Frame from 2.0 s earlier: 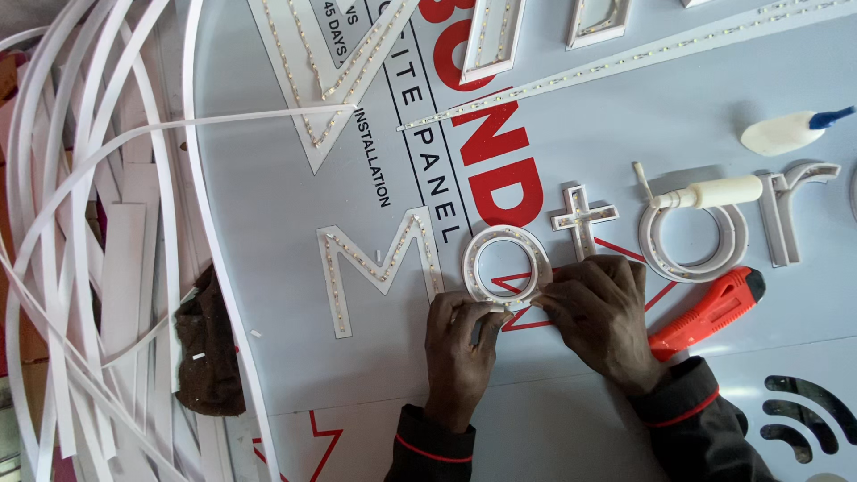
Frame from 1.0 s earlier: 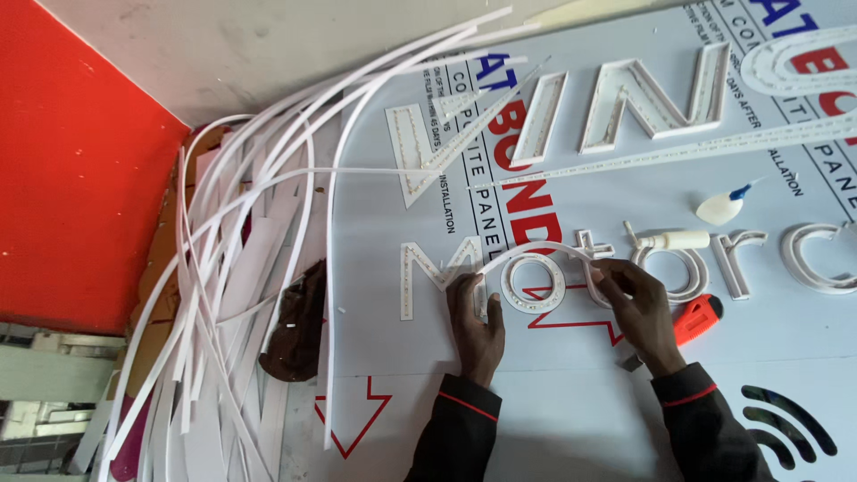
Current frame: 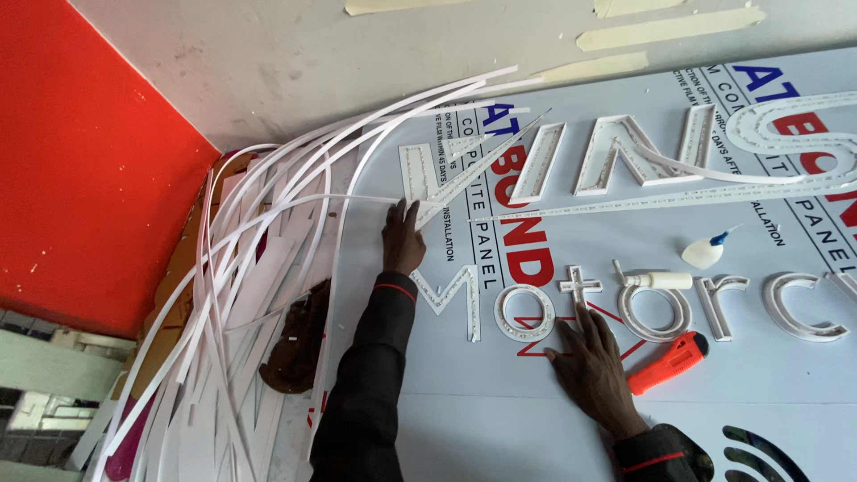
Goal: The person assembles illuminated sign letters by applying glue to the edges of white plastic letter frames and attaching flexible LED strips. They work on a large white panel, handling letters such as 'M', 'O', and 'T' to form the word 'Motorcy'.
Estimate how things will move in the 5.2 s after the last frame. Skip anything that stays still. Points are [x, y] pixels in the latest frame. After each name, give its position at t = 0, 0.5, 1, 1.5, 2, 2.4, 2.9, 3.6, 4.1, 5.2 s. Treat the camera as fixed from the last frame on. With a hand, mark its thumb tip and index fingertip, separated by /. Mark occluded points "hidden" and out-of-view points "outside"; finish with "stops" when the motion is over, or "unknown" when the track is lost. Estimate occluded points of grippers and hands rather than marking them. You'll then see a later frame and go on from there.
long white plastic edging strip: [347, 198] [333, 229] [342, 264] [350, 263] [375, 242] [380, 236] [383, 226] [367, 212] [366, 216] [366, 228]
glue bottle with blue nozzle: [704, 250] [704, 250] [704, 250] [704, 250] [704, 250] [704, 250] [704, 250] [704, 250] [704, 250] [556, 338]
left hand: [416, 232]/[416, 201] [339, 330]/[320, 312] [393, 359]/[393, 339] [470, 364]/[483, 349] [506, 376]/[510, 373] [505, 374]/[505, 375] [507, 373]/[508, 375] [498, 337]/[510, 333] [510, 339]/[518, 338] [489, 350]/[496, 347]
right hand: [547, 356]/[560, 322] [545, 349]/[559, 318] [498, 385]/[494, 351] [503, 389]/[493, 382] [527, 365]/[518, 364] [539, 364]/[527, 355] [541, 367]/[530, 356] [532, 337]/[526, 330] [530, 335]/[526, 336] [546, 347]/[553, 326]

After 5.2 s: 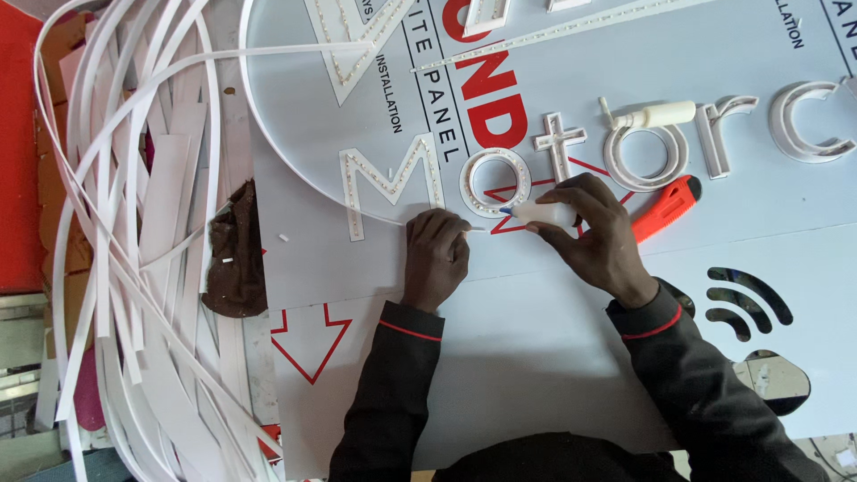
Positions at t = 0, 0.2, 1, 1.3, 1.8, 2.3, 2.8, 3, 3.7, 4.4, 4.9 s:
long white plastic edging strip: [252, 104] [248, 104] [249, 102] [246, 94] [245, 79] [252, 79] [246, 67] [244, 64] [235, 64] [236, 48] [245, 56]
glue bottle with blue nozzle: [542, 214] [534, 219] [535, 225] [542, 223] [563, 223] [585, 211] [601, 165] [592, 83] stops
left hand: [461, 234]/[469, 230] [458, 235]/[468, 229] [459, 230]/[469, 226] [452, 226]/[466, 222] [463, 216]/[478, 213] [481, 215]/[491, 212] [484, 217]/[493, 211] [483, 218]/[495, 210] [440, 210]/[453, 208] [473, 206]/[476, 206] [465, 207]/[477, 209]
right hand: [530, 225]/[538, 199] [523, 230]/[526, 210] [521, 231]/[529, 212] [531, 231]/[537, 214] [549, 230]/[556, 211] [570, 220]/[589, 199] [595, 173]/[609, 142] [585, 91]/[601, 57] [518, 211]/[507, 207] [515, 209]/[507, 209] [525, 208]/[505, 210]

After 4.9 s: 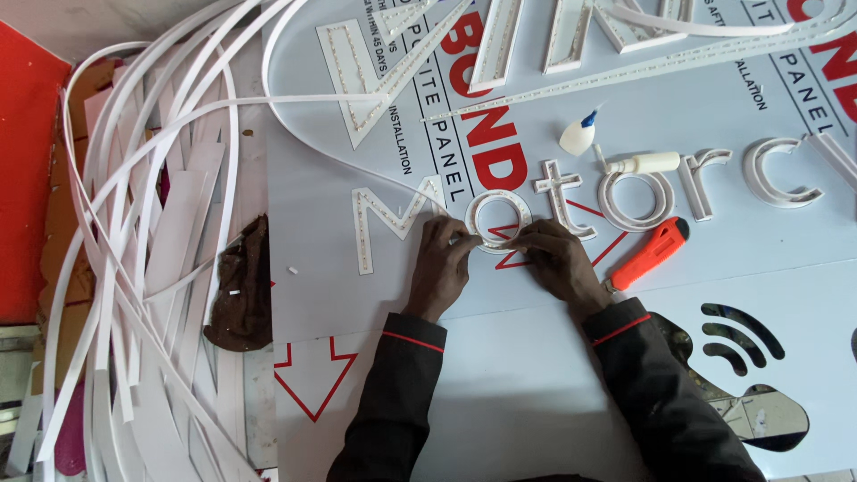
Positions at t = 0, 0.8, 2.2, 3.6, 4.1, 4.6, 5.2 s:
long white plastic edging strip: [272, 104] [295, 124] [310, 138] [296, 128] [289, 124] [283, 117] [272, 115]
slim cream spray bottle: [645, 163] [645, 163] [645, 163] [645, 163] [646, 161] [569, 244] [519, 234]
left hand: [468, 245]/[479, 248] [467, 247]/[479, 249] [477, 249]/[479, 250] [504, 246]/[480, 244] stops
right hand: [525, 247]/[507, 248] [524, 247]/[509, 248] [524, 247]/[508, 248] [522, 247]/[517, 247] [631, 190]/[622, 149] [549, 239]/[548, 237] [508, 220]/[533, 244]

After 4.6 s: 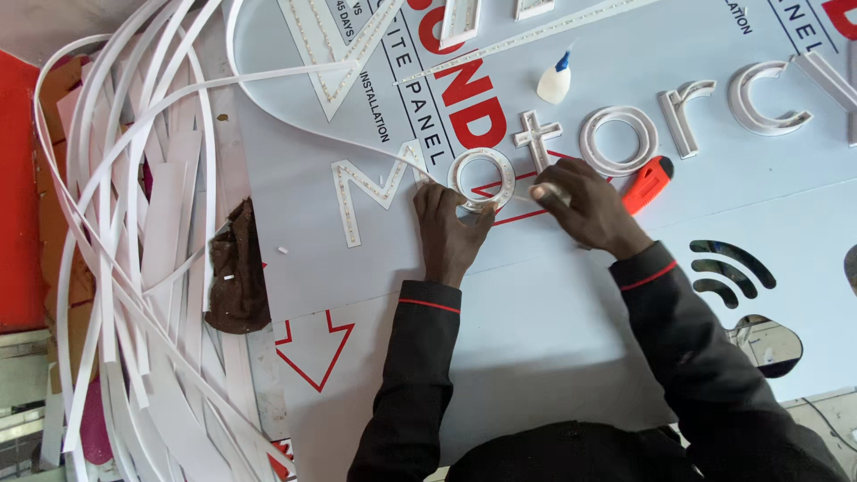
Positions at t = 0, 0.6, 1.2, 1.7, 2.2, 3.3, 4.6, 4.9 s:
long white plastic edging strip: [249, 94] [238, 93] [238, 89] [239, 90] [241, 95] [239, 95] [323, 22] outside
slim cream spray bottle: [552, 194] [503, 189] [615, 135] stops
left hand: [487, 206]/[464, 205] [488, 207]/[466, 205] [490, 206]/[465, 206] [491, 207]/[464, 205] [468, 203]/[464, 204] [451, 204]/[462, 204] [374, 110]/[340, 49] [470, 98]/[508, 34]
right hand: [532, 191]/[531, 190] [490, 177]/[519, 200] [527, 184]/[520, 184] [506, 206]/[501, 207] [508, 206]/[499, 209] [475, 208]/[470, 206] [481, 209]/[472, 211] [481, 210]/[472, 210]

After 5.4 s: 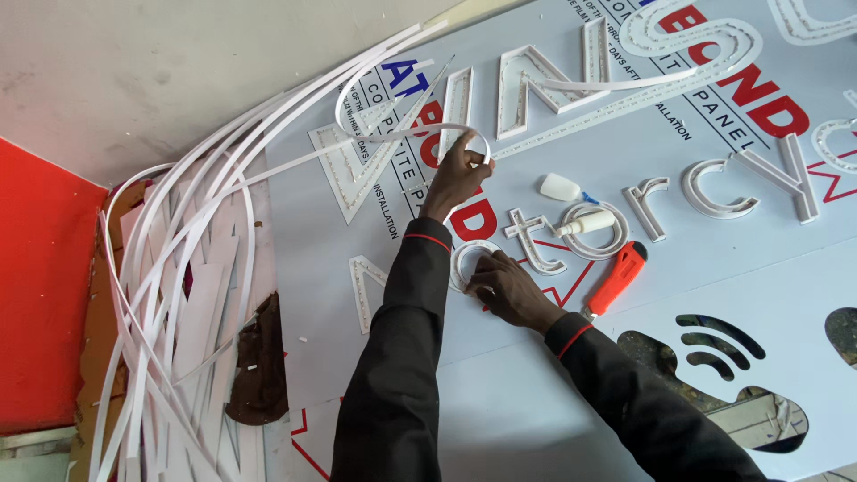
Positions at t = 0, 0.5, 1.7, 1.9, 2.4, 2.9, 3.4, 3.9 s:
long white plastic edging strip: [449, 127] [678, 143] [509, 155] [505, 163] [489, 173] [475, 184] [468, 194] [464, 200]
left hand: [491, 167]/[473, 131] [575, 190]/[608, 176] [456, 288]/[460, 293] [457, 287]/[460, 292] [457, 289]/[460, 295] stops
right hand: [477, 291]/[469, 295] [490, 291]/[488, 290] [494, 303]/[489, 293] [496, 304]/[489, 302] [496, 293]/[489, 293] [497, 288]/[487, 294] [502, 289]/[487, 293] [504, 291]/[486, 295]

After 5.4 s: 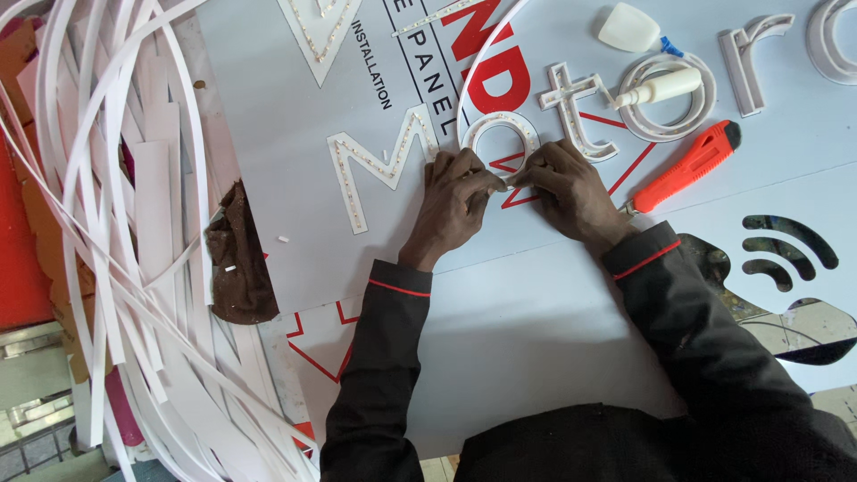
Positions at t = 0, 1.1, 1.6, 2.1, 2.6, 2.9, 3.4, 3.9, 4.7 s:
long white plastic edging strip: [489, 43] outside [509, 20] [498, 47] [495, 50] [494, 56] [500, 40] outside outside
glue bottle with blue nozzle: [631, 29] [611, 30] [568, 127] [554, 149] [550, 147] [573, 147] [581, 134] [600, 99] [589, 31]
left hand: [489, 188]/[497, 195] [481, 196]/[499, 194] [490, 188]/[485, 177] [492, 193]/[480, 176] [489, 197]/[475, 173] [491, 198]/[480, 180] [491, 189]/[486, 174] [484, 186]/[488, 178] [472, 187]/[485, 181]
right hand: [536, 181]/[514, 188] [591, 42]/outside [566, 146]/[578, 117] [552, 171]/[557, 147] [547, 168]/[553, 142] [566, 163]/[577, 134] [573, 141]/[586, 118] [597, 117]/[630, 89] [599, 46]/outside

